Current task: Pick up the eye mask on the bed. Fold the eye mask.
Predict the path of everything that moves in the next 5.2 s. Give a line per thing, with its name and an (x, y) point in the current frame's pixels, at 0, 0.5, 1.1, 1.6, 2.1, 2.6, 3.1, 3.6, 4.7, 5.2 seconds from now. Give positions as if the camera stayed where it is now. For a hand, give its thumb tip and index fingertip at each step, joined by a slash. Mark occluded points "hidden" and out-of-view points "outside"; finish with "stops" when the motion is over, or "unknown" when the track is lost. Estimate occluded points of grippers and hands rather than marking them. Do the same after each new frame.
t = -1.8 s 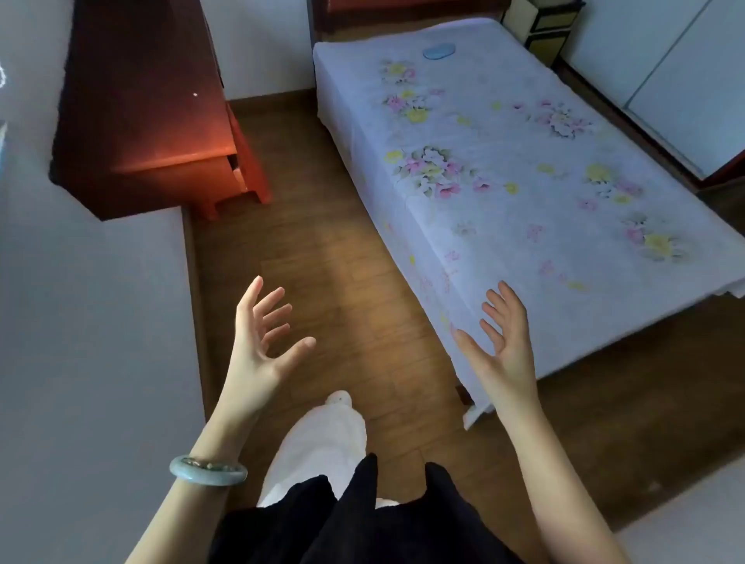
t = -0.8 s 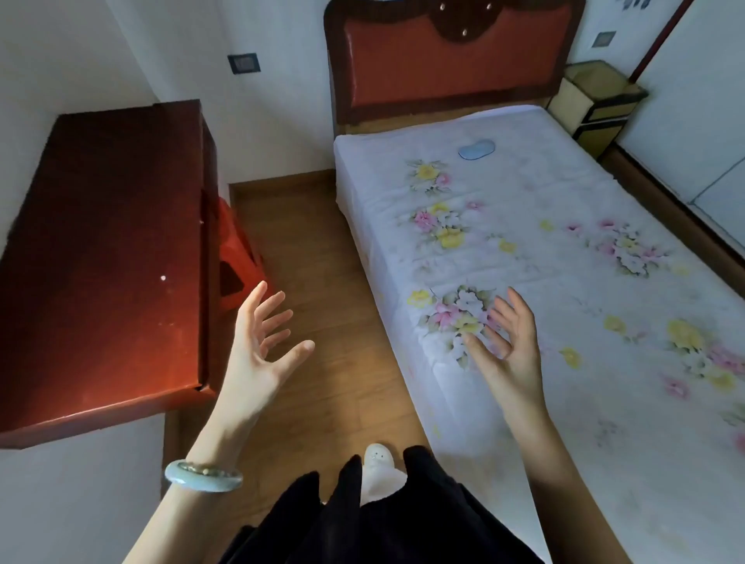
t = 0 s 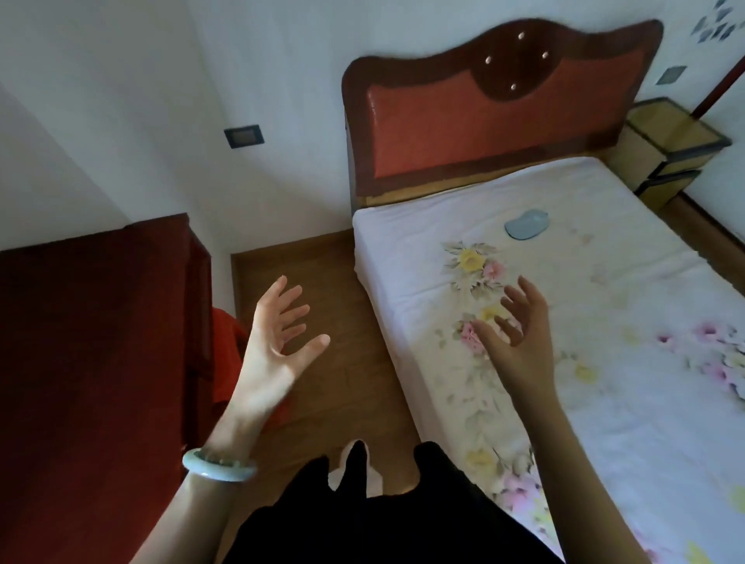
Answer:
light blue eye mask with black back: (527, 224) (527, 224) (527, 224) (527, 224) (527, 224) (527, 224) (528, 225) (502, 229) (461, 224) (453, 247)
left hand: (329, 338)/(287, 275) (348, 202)/(327, 161) (434, 116)/(429, 88) (462, 118)/(476, 88) (472, 136)/(492, 120) (483, 216)/(498, 210) (500, 229)/(511, 231) (479, 235)/(482, 234) (454, 205)/(460, 203) (442, 239)/(452, 237)
right hand: (475, 320)/(516, 276) (456, 207)/(488, 178) (499, 146)/(533, 130) (518, 149)/(558, 141) (515, 154)/(548, 149) (515, 224)/(535, 220) (511, 242)/(527, 238) (503, 248)/(515, 240) (467, 248)/(469, 246) (458, 259)/(470, 257)

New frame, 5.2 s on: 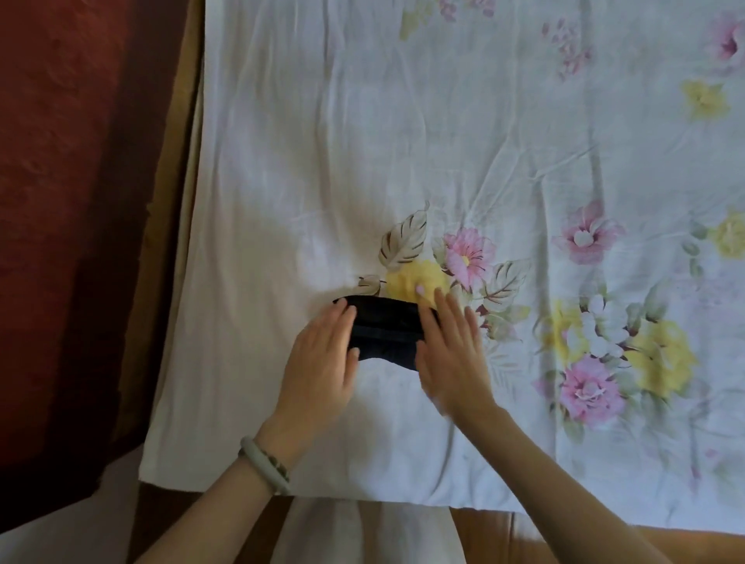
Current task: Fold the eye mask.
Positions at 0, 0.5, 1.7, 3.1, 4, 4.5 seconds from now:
light blue eye mask with black back: (384, 330) (385, 327) (385, 331) (349, 324) (346, 327) (349, 336)
left hand: (350, 344)/(350, 309) (379, 370)/(369, 324) (415, 367)/(388, 314) (359, 367)/(341, 318) (325, 330)/(306, 307) (327, 333)/(331, 318)
right hand: (425, 339)/(426, 303) (393, 366)/(411, 329) (429, 347)/(437, 341) (354, 359)/(365, 313) (380, 331)/(381, 316) (365, 345)/(364, 332)

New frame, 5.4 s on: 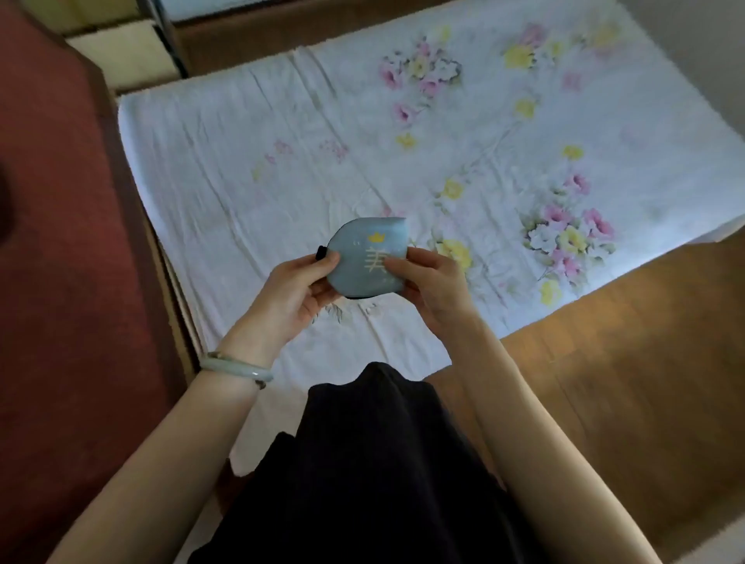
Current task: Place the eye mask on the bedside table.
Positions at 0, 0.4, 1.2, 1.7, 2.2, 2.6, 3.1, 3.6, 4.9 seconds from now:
light blue eye mask with black back: (367, 257) (575, 314) outside outside outside outside outside outside outside
left hand: (338, 256)/(344, 257) (531, 291)/(546, 292) outside outside outside outside outside outside outside
right hand: (385, 266)/(383, 255) (592, 335)/(599, 330) outside outside outside outside outside outside outside

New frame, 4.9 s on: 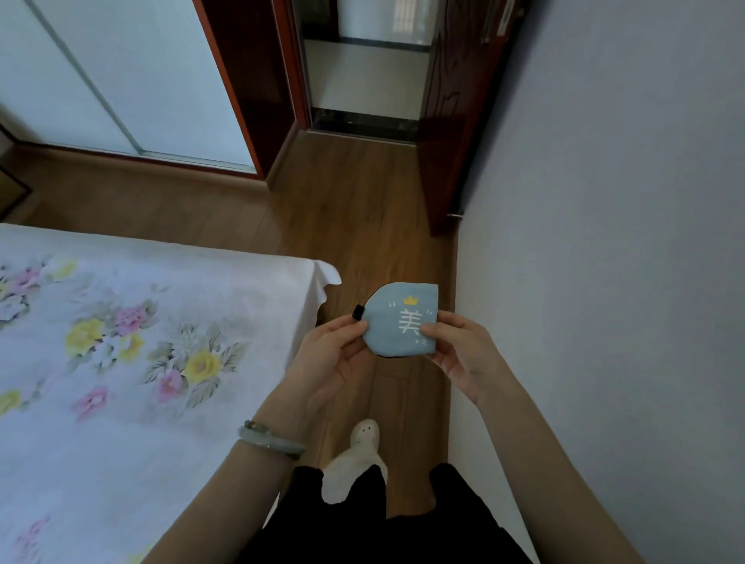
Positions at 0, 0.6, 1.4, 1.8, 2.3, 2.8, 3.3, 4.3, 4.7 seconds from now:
light blue eye mask with black back: (400, 320) (386, 138) (287, 57) (208, 35) (115, 25) (20, 14) outside outside outside
left hand: (365, 324)/(375, 320) (366, 143)/(372, 142) (276, 66)/(277, 68) (197, 42)/(200, 46) (105, 33)/(107, 33) (11, 21)/(12, 21) outside outside outside
right hand: (417, 329)/(417, 314) (398, 139)/(395, 134) (297, 55)/(291, 50) (218, 31)/(211, 28) (126, 22)/(117, 20) (32, 12)/(24, 11) outside outside outside

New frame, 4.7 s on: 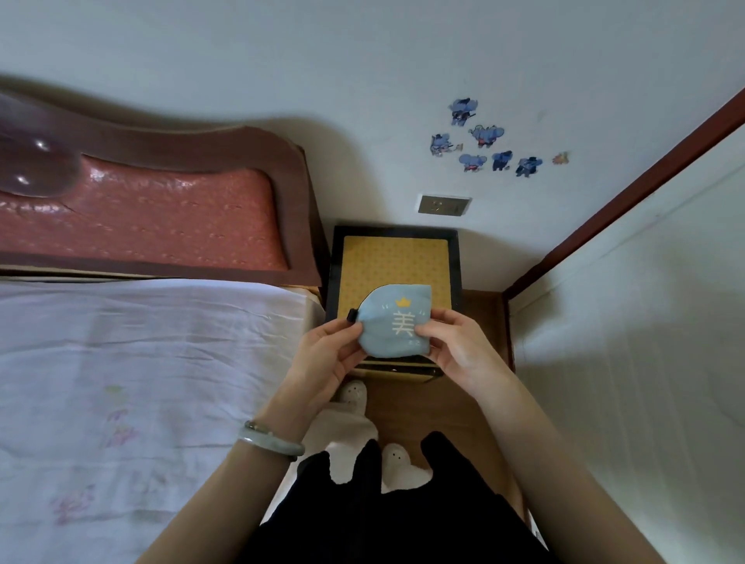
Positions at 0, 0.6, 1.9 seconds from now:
light blue eye mask with black back: (393, 321) (369, 245) (366, 250)
left hand: (360, 325)/(368, 321) (346, 251)/(350, 243) (366, 267)/(354, 250)
right hand: (414, 328)/(410, 311) (381, 249)/(383, 238) (367, 260)/(375, 246)

